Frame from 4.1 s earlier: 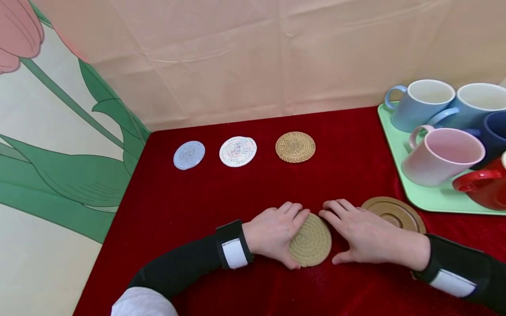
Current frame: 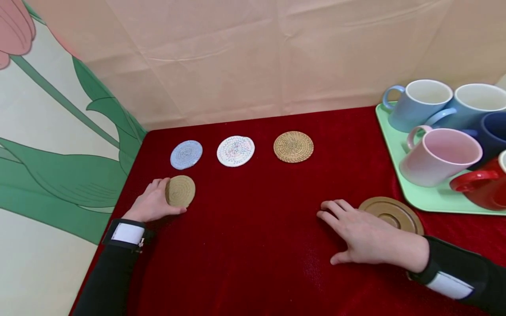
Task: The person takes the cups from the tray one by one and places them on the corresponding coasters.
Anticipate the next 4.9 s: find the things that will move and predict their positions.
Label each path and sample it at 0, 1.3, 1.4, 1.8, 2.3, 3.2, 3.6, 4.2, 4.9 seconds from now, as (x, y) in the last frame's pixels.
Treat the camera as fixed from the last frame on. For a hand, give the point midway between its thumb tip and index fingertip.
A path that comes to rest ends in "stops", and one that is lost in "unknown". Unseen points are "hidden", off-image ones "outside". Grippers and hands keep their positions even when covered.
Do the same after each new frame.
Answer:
brown wooden coaster: (391, 222) (391, 222) (391, 222) (391, 222) (389, 224) (373, 220) (356, 217) (333, 214) (305, 214)
left hand: (189, 193) (270, 216) stops
right hand: (334, 238) (334, 238) (334, 238) (353, 227) (390, 228) (376, 226) (363, 221) (340, 218) (313, 218)

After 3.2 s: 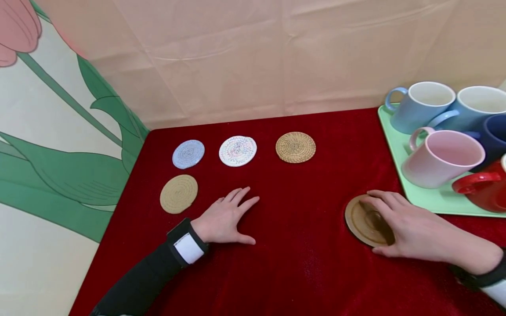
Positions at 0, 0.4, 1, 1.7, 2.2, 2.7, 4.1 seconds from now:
brown wooden coaster: (376, 221) (359, 217) (335, 215) (307, 214) (293, 212) (290, 211) (297, 211)
right hand: (378, 226) (365, 222) (342, 219) (315, 218) (302, 217) (302, 216) (333, 212)

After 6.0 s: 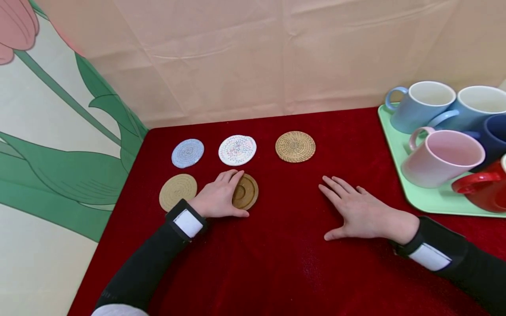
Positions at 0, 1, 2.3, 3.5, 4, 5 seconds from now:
left hand: (259, 192) (257, 190) (262, 182) (286, 184) (291, 186) (394, 150)

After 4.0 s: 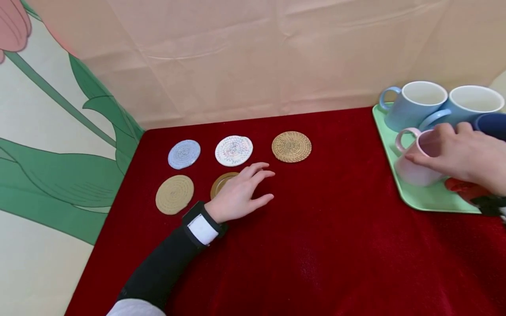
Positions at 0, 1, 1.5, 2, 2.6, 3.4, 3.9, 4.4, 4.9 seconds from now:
pink mug: (425, 158) (424, 160) (424, 160) (424, 160) (424, 161) (406, 137) (345, 139) (276, 149) (236, 150)
left hand: (287, 185) (388, 149) (416, 145) (419, 157) (429, 160) (395, 147) (334, 149) (272, 162) (232, 164)
right hand: (439, 145) (434, 151) (437, 151) (436, 153) (440, 153) (437, 131) (413, 159) (412, 195) (417, 200)

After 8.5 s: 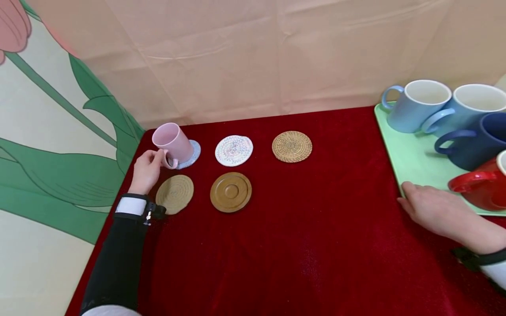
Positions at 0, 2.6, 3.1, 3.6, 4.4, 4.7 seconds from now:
red mug with white inside: (489, 184) hidden hidden hidden (445, 174) (444, 174)
left hand: (175, 153) (296, 184) (302, 183) (354, 170) (431, 163) (433, 175)

